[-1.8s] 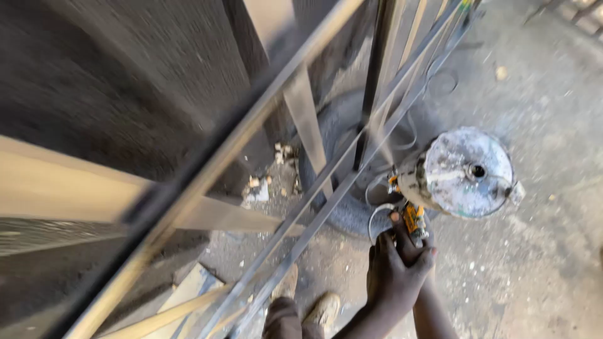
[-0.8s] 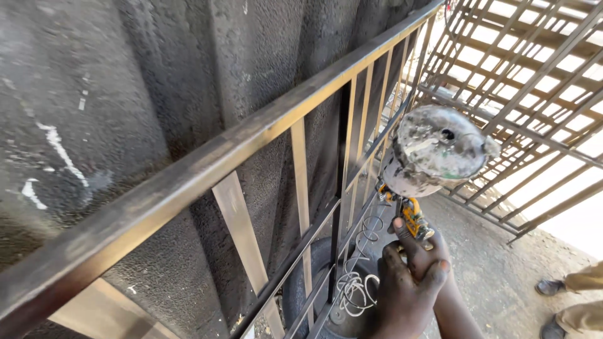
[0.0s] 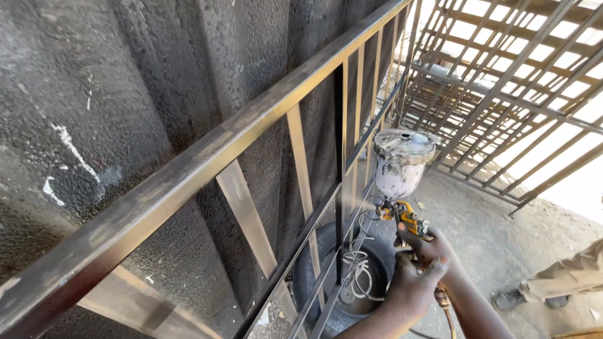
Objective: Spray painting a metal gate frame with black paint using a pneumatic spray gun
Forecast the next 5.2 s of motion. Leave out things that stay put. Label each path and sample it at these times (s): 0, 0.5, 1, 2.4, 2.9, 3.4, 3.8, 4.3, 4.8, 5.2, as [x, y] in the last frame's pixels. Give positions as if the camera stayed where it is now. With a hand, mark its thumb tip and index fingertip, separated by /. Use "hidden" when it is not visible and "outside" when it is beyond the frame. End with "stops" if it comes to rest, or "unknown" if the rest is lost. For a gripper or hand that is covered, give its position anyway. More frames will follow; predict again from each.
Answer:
orange spray gun with paint cup: [398, 198] [437, 200] [435, 203] [424, 185] [428, 131] [481, 53] [437, 110] [425, 157] [487, 39] [451, 104]
long gray air hose: [360, 273] [393, 300] [429, 273] [445, 224] [506, 196] [519, 152] [489, 171] [489, 190] [468, 170] [462, 204]
left hand: [443, 259]/[419, 254] [469, 271]/[443, 262] [494, 242]/[462, 246] [476, 184]/[450, 204] [477, 141]/[444, 160] [520, 84]/[465, 98] [485, 124]/[450, 143] [476, 164]/[461, 176] [434, 220]/[433, 225] [476, 200]/[429, 213]
right hand: [401, 226]/[399, 236] [430, 228]/[420, 234] [438, 221]/[435, 230] [426, 195]/[431, 204] [428, 149]/[423, 156] [473, 70]/[463, 83] [435, 129]/[435, 138] [428, 171]/[428, 179] [488, 61]/[474, 64] [462, 113]/[456, 121]

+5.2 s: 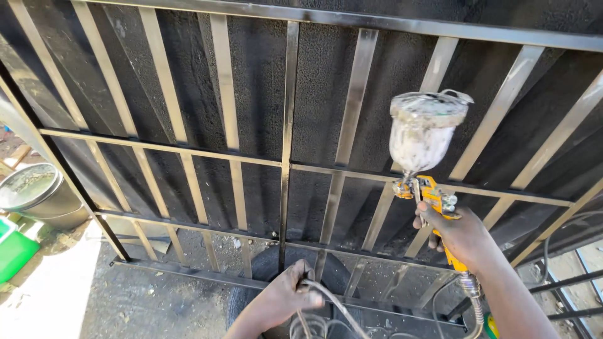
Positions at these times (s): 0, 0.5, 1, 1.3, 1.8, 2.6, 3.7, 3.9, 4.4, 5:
orange spray gun with paint cup: [421, 181] [477, 139] [496, 130] [482, 130] [445, 141] [454, 153] [445, 155] [442, 144] [405, 188] [445, 179]
long gray air hose: [325, 297] [326, 281] [321, 276] [322, 265] [306, 255] [307, 258] [310, 261] [307, 259] [299, 265] [307, 268]
left hand: [325, 300]/[299, 261] [295, 256]/[278, 276] [296, 255]/[277, 275] [294, 239]/[274, 260] [279, 226]/[258, 247] [285, 233]/[262, 252] [293, 234]/[270, 251] [285, 231]/[262, 249] [281, 235]/[258, 253] [292, 241]/[271, 259]
right hand: [421, 203]/[415, 212] [456, 167]/[450, 177] [472, 155]/[474, 160] [459, 155]/[453, 154] [421, 167]/[417, 169] [431, 176]/[425, 181] [417, 175]/[417, 188] [413, 163]/[412, 172] [381, 206]/[375, 220] [418, 195]/[424, 191]

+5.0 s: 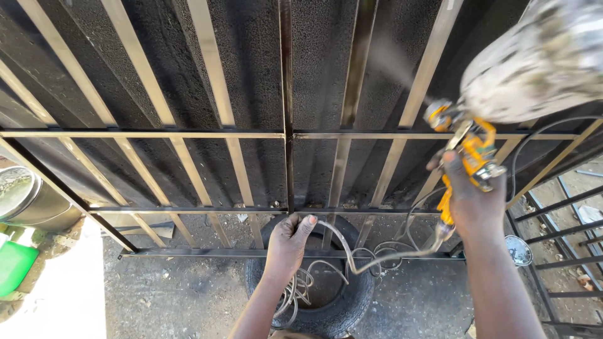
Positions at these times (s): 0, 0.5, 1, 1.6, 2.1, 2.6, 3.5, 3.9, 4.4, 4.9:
orange spray gun with paint cup: [476, 132] [424, 159] [391, 217] [391, 236] [412, 225] [402, 237] [356, 270] [348, 287] [356, 284] [356, 282]
long gray air hose: [334, 240] [336, 253] [328, 279] [344, 295] [338, 292] [311, 299] [306, 308] [303, 315] [307, 315] [312, 322]
left hand: [315, 216]/[296, 236] [316, 233]/[309, 255] [313, 262]/[307, 276] [332, 281]/[313, 301] [324, 276]/[314, 293] [306, 287]/[291, 304] [303, 298]/[300, 300] [307, 310]/[296, 317] [307, 310]/[295, 319] [318, 320]/[307, 324]
right hand: [448, 153]/[451, 147] [401, 186]/[395, 195] [380, 231]/[377, 239] [382, 258]/[381, 250] [393, 240]/[394, 237] [379, 255]/[384, 248] [343, 281]/[347, 278] [336, 298]/[337, 298] [342, 296]/[347, 293] [346, 293]/[347, 294]

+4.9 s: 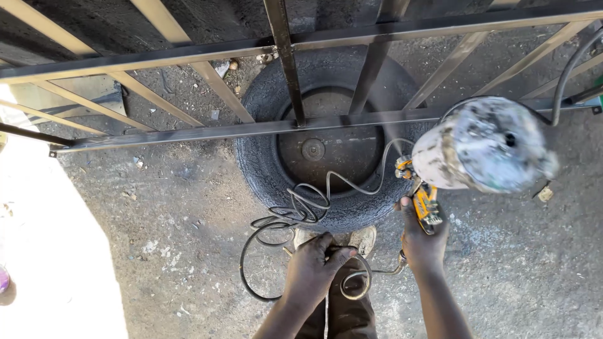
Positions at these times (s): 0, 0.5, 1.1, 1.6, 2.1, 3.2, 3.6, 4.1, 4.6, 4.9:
orange spray gun with paint cup: [426, 181] [425, 185] [475, 199] [445, 189] [403, 173] [554, 139] [576, 147] outside hidden outside
long gray air hose: [344, 252] [350, 250] [357, 251] [356, 253] [340, 252] [364, 281] [384, 318] [467, 297] outside [562, 308]
left hand: [354, 252]/[334, 255] [356, 249]/[334, 260] [360, 246]/[339, 255] [355, 249]/[337, 260] [340, 245]/[323, 255] [368, 272]/[337, 289] [413, 309]/[360, 330] [481, 290]/[423, 325] outside outside/[523, 333]
right hand: [405, 201]/[405, 201] [404, 208]/[403, 206] [443, 210]/[440, 202] [419, 213]/[417, 209] [379, 192]/[383, 186] [491, 179]/[485, 164] [519, 199]/[498, 184] outside/[597, 195] outside outside

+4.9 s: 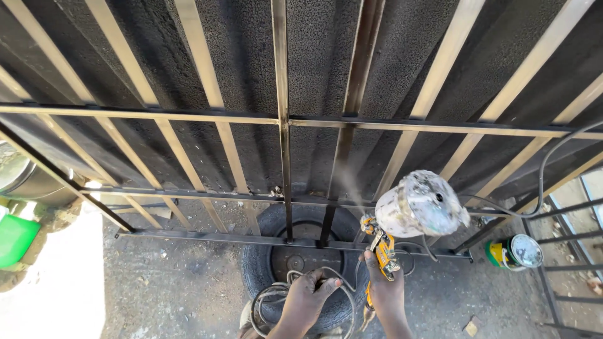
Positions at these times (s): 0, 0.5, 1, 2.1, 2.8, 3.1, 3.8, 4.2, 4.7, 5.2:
orange spray gun with paint cup: [384, 235] [340, 210] [329, 234] [370, 124] [405, 137] [387, 184] [501, 182] [590, 131] outside [533, 152]
long gray air hose: [337, 278] [278, 273] [261, 269] [281, 240] [294, 249] [303, 264] [413, 276] [445, 275] [448, 257] [431, 260]
left hand: [340, 280]/[334, 289] [284, 267]/[277, 260] [266, 262]/[260, 257] [284, 238]/[283, 242] [295, 241]/[277, 245] [305, 251]/[285, 258] [407, 265]/[386, 276] [431, 256]/[413, 271] [432, 237]/[410, 253] [422, 243]/[426, 240]
right hand: [368, 252]/[362, 258] [319, 220]/[331, 214] [312, 244]/[313, 247] [342, 144]/[335, 157] [373, 152]/[361, 174] [370, 202]/[371, 203] [481, 209]/[473, 211] [560, 165]/[541, 170] outside/[596, 124] [510, 180]/[497, 200]

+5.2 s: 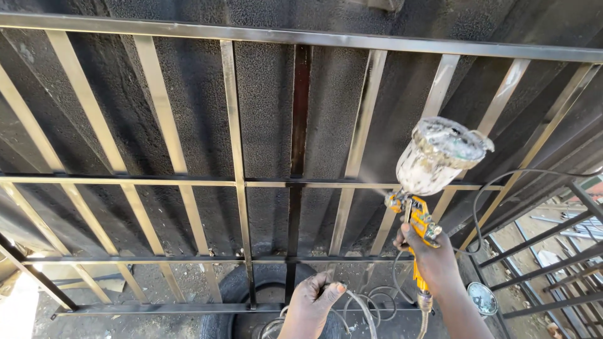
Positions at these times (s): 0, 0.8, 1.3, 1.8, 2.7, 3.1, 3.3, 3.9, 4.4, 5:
orange spray gun with paint cup: [416, 202] [488, 144] [437, 202] [428, 200] [388, 212] [373, 254] [367, 275] [397, 270] [385, 288] [419, 271]
long gray air hose: [354, 299] [354, 293] [359, 297] [354, 303] [323, 312] [319, 329] [319, 338] outside outside outside
left hand: [344, 284]/[351, 282] [336, 275]/[323, 289] [346, 281]/[349, 283] [344, 284]/[319, 299] [313, 298]/[288, 313] [311, 315]/[290, 327] [313, 322]/[291, 336] outside outside outside
right hand: [405, 225]/[400, 242] [461, 166]/[459, 158] [420, 226]/[411, 234] [414, 219]/[402, 231] [372, 234]/[366, 244] [360, 272]/[355, 282] [355, 289]/[351, 305] [381, 282]/[377, 283] [374, 299]/[372, 306] [402, 280]/[404, 284]

